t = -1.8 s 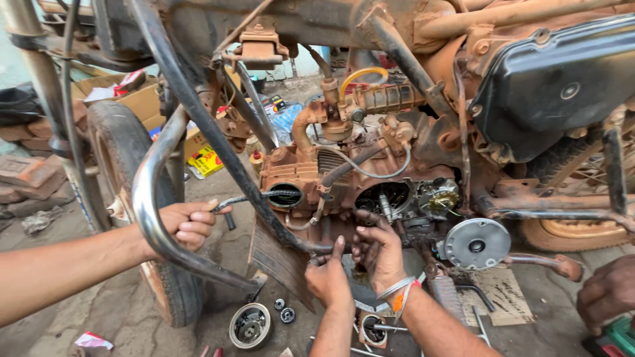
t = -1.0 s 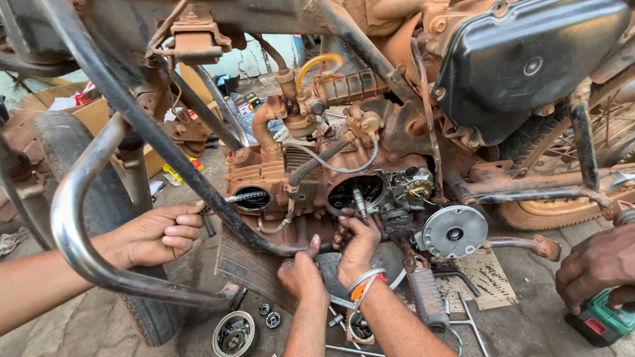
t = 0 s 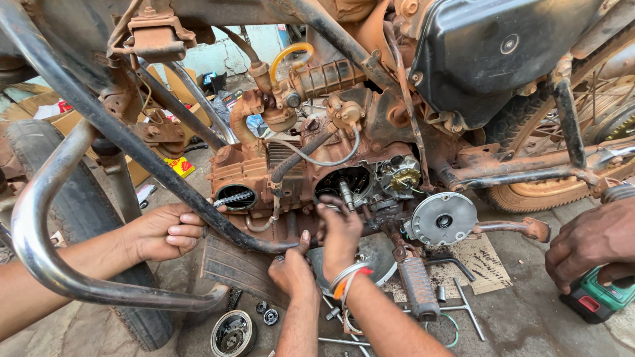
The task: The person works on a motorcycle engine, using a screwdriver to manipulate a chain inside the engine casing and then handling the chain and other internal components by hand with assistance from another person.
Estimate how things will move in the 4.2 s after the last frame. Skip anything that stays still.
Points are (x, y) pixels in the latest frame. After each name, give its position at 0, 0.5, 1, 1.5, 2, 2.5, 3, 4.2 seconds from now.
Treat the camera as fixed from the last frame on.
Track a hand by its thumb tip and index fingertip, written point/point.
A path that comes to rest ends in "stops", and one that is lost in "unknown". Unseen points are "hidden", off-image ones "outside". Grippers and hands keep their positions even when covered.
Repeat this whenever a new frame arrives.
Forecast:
green-handled screwdriver: hidden hidden hidden hidden outside outside hidden (358, 204)
left hand: (305, 238)/(299, 245) (305, 235)/(299, 241) (303, 239)/(301, 245) (297, 249)/(300, 252) (303, 241)/(298, 259) (307, 242)/(298, 264) (304, 240)/(298, 259) (314, 236)/(303, 260)
right hand: (320, 208)/(322, 201) (318, 222)/(327, 192) (316, 221)/(329, 196) (313, 218)/(323, 194) (327, 332)/(334, 314) outside outside (344, 213)/(345, 209)

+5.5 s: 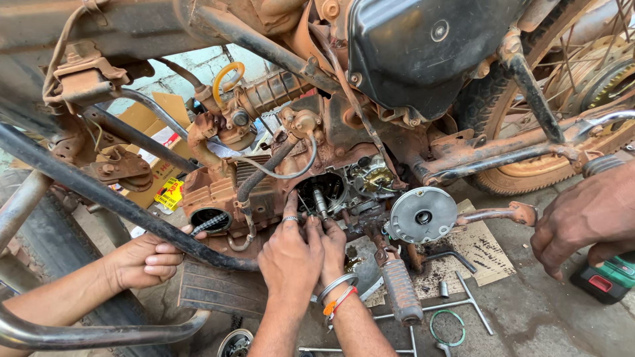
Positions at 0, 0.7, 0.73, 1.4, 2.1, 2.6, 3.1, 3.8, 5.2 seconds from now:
metal timing chain: (209, 223) (211, 227) (212, 226) (218, 228) (222, 232) (226, 228) (228, 227) (327, 210) (312, 203)
green-handled screwdriver: (306, 208) (322, 219) (323, 219) (325, 224) hidden hidden hidden hidden hidden
left hand: (313, 221)/(293, 193) (306, 210)/(301, 202) (305, 210)/(300, 204) (293, 214)/(298, 209) (289, 217)/(290, 216) (291, 208)/(292, 209) (293, 226)/(286, 216) (308, 214)/(302, 209) (247, 356)/(258, 323)
right hand: (313, 217)/(304, 217) (325, 221)/(316, 217) (325, 221)/(317, 218) (320, 225)/(321, 220) (317, 327)/(321, 316) (303, 262)/(311, 267) (307, 224)/(304, 227) (329, 221)/(326, 229) (305, 236)/(308, 230)

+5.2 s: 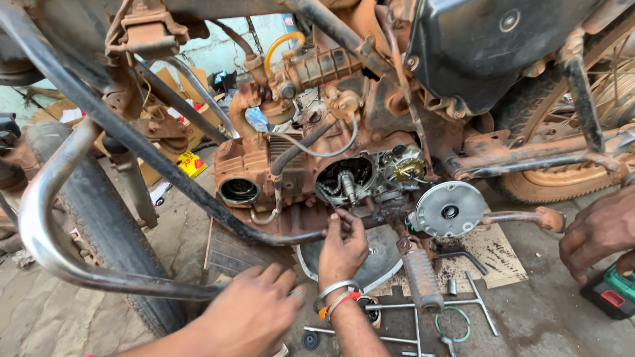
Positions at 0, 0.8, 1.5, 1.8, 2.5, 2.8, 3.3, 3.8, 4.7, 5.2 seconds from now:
metal timing chain: (334, 188) (326, 190) (324, 189) (322, 181) (326, 179) (325, 180) (319, 187) (325, 190) (334, 190) (337, 185)
left hand: (274, 325)/(286, 295) (264, 348)/(260, 332) (204, 233)/(199, 228) (222, 234)/(224, 215) (220, 228)/(225, 215) (224, 234)/(225, 226) (220, 232)/(226, 222) outside/(226, 332) (316, 199)/(316, 198) (316, 194)/(317, 183)
right hand: (334, 217)/(336, 212) (323, 205)/(322, 202) (303, 211)/(321, 196) (296, 208)/(308, 187) (298, 208)/(312, 184) (294, 206)/(307, 187) (326, 218)/(332, 215) (337, 182)/(349, 177) (342, 173)/(347, 168) (347, 175)/(353, 173)

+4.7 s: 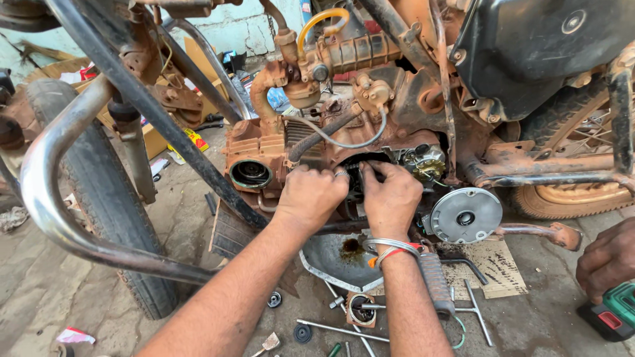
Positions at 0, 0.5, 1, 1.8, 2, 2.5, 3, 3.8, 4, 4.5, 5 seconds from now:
metal timing chain: (354, 180) (357, 176) (364, 170) (364, 172) (363, 173) (359, 172) (356, 171) (356, 177) (359, 171) (371, 171) (402, 172)
left hand: (333, 188)/(333, 187) (334, 183)/(336, 171) (333, 178)/(342, 163) (337, 174)/(344, 164) (335, 178)/(345, 162) (333, 182)/(338, 172) (352, 192)/(337, 183) (327, 189)/(333, 174) (326, 189)/(337, 170) (328, 186)/(338, 165) (352, 176)/(354, 166)
right hand: (365, 163)/(371, 159) (370, 166)/(376, 164) (376, 176)/(381, 170) (374, 169)/(378, 164) (373, 173)/(376, 165) (364, 162)/(368, 155) (371, 179)/(368, 162) (364, 186)/(369, 168) (373, 180)/(376, 169) (381, 172)/(387, 170) (446, 165)/(449, 153)

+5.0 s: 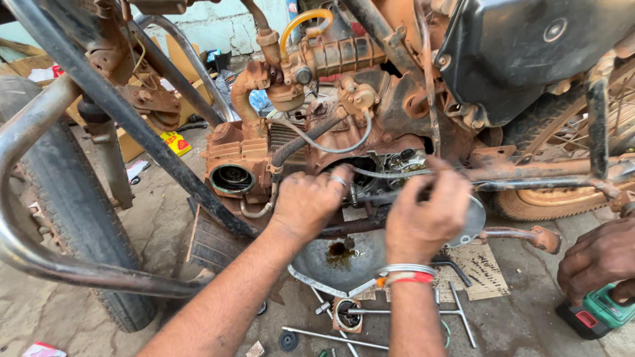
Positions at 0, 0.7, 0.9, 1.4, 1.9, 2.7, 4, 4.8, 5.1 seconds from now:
metal timing chain: (389, 180) (396, 226) (410, 253) (376, 267) (207, 337) (139, 329) (57, 297) (40, 274) (88, 235)
left hand: (339, 184)/(340, 173) (346, 215)/(341, 205) (378, 239)/(378, 220) (317, 310)/(325, 333) outside (46, 352)/outside outside outside outside
right hand: (433, 174)/(435, 162) (466, 194)/(456, 184) (438, 204)/(425, 185) (435, 212)/(423, 184) (292, 308)/(282, 298) (240, 309)/(235, 304) (228, 341)/(225, 334) (221, 336)/(219, 335) (219, 339)/(220, 336)

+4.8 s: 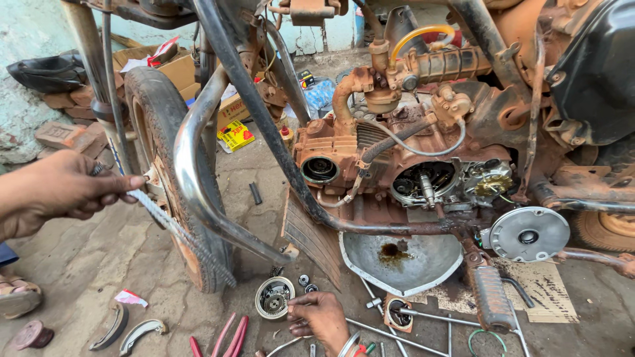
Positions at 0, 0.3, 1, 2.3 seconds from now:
metal timing chain: (174, 226) (207, 199) (207, 177) (256, 166)
left hand: (140, 185)/(121, 205) (142, 154)/(139, 170) (130, 150)/(136, 166) (187, 159)/(182, 159)
right hand: (293, 307)/(290, 306) (291, 309)/(290, 307) (275, 329)/(275, 325) (260, 342)/(262, 336)

